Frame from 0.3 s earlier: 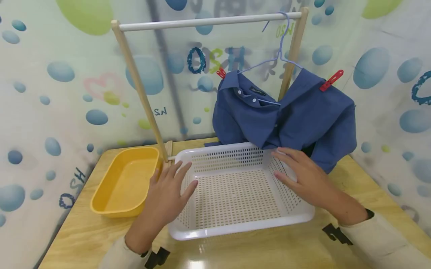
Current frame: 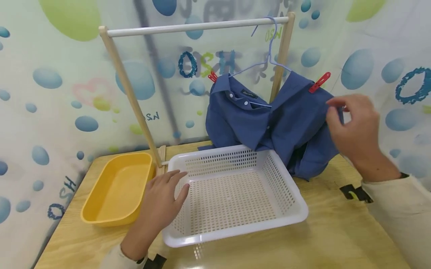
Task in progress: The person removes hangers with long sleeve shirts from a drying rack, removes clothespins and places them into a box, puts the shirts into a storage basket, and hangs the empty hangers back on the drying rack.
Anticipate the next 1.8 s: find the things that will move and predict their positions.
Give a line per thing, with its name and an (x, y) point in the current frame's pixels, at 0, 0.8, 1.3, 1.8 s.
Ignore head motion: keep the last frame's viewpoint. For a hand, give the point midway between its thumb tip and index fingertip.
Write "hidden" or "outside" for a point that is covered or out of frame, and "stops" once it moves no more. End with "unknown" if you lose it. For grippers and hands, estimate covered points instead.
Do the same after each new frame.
light blue wire hanger: (268, 66) (268, 65) (269, 55) (277, 41)
red clothespin: (213, 77) (215, 75) (210, 66) (204, 46)
red clothespin: (320, 82) (319, 83) (327, 72) (338, 69)
right hand: (325, 105) (312, 94) (319, 82) (326, 80)

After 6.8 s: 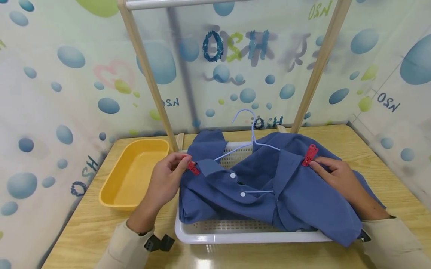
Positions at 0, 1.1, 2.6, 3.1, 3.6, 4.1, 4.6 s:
red clothespin: (193, 167) (190, 167) (170, 154) (148, 150) (144, 173) (143, 186) (145, 182)
left hand: (187, 158) (184, 158) (167, 148) (150, 150) (146, 178) (145, 185) (143, 187)

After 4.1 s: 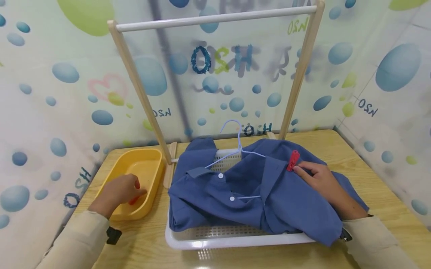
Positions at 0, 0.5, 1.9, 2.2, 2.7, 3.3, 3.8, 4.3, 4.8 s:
blue long sleeve shirt: (261, 193) (262, 193) (266, 193) (268, 193) (273, 196) stops
light blue wire hanger: (240, 152) (240, 152) (244, 153) (231, 127) (236, 150) stops
left hand: (137, 193) (136, 195) (240, 141) (265, 143) (290, 152) stops

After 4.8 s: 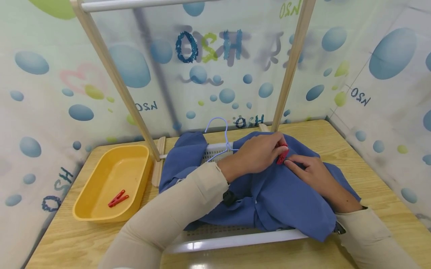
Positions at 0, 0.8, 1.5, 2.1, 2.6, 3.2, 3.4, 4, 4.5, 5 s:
blue long sleeve shirt: (264, 192) (264, 192) (258, 189) (255, 191) stops
red clothespin: (283, 155) (282, 138) (264, 103) (184, 109) (128, 145) (126, 183) (126, 188) (126, 188) (123, 193) (123, 193)
left hand: (283, 149) (281, 137) (265, 106) (187, 111) (132, 145) (127, 180) (129, 183) (129, 190) (128, 175) (162, 170)

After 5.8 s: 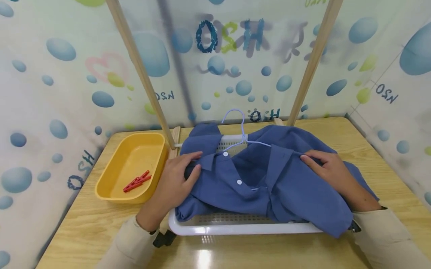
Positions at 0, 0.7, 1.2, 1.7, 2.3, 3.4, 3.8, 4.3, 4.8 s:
light blue wire hanger: (244, 142) (243, 142) (244, 141) (250, 142) (253, 146) (258, 144) stops
left hand: (198, 159) (199, 163) (196, 165) (196, 168) (197, 170) (195, 166) (198, 160) (201, 166) (199, 170)
right hand: (297, 158) (297, 158) (298, 157) (301, 158) (302, 164) (309, 158) stops

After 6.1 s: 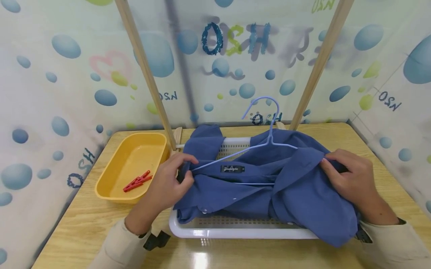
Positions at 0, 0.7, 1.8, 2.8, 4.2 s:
light blue wire hanger: (269, 145) (272, 145) (272, 144) (272, 139) (256, 134)
left hand: (189, 168) (187, 167) (188, 169) (187, 163) (172, 154)
right hand: (319, 161) (321, 163) (320, 162) (316, 161) (305, 165)

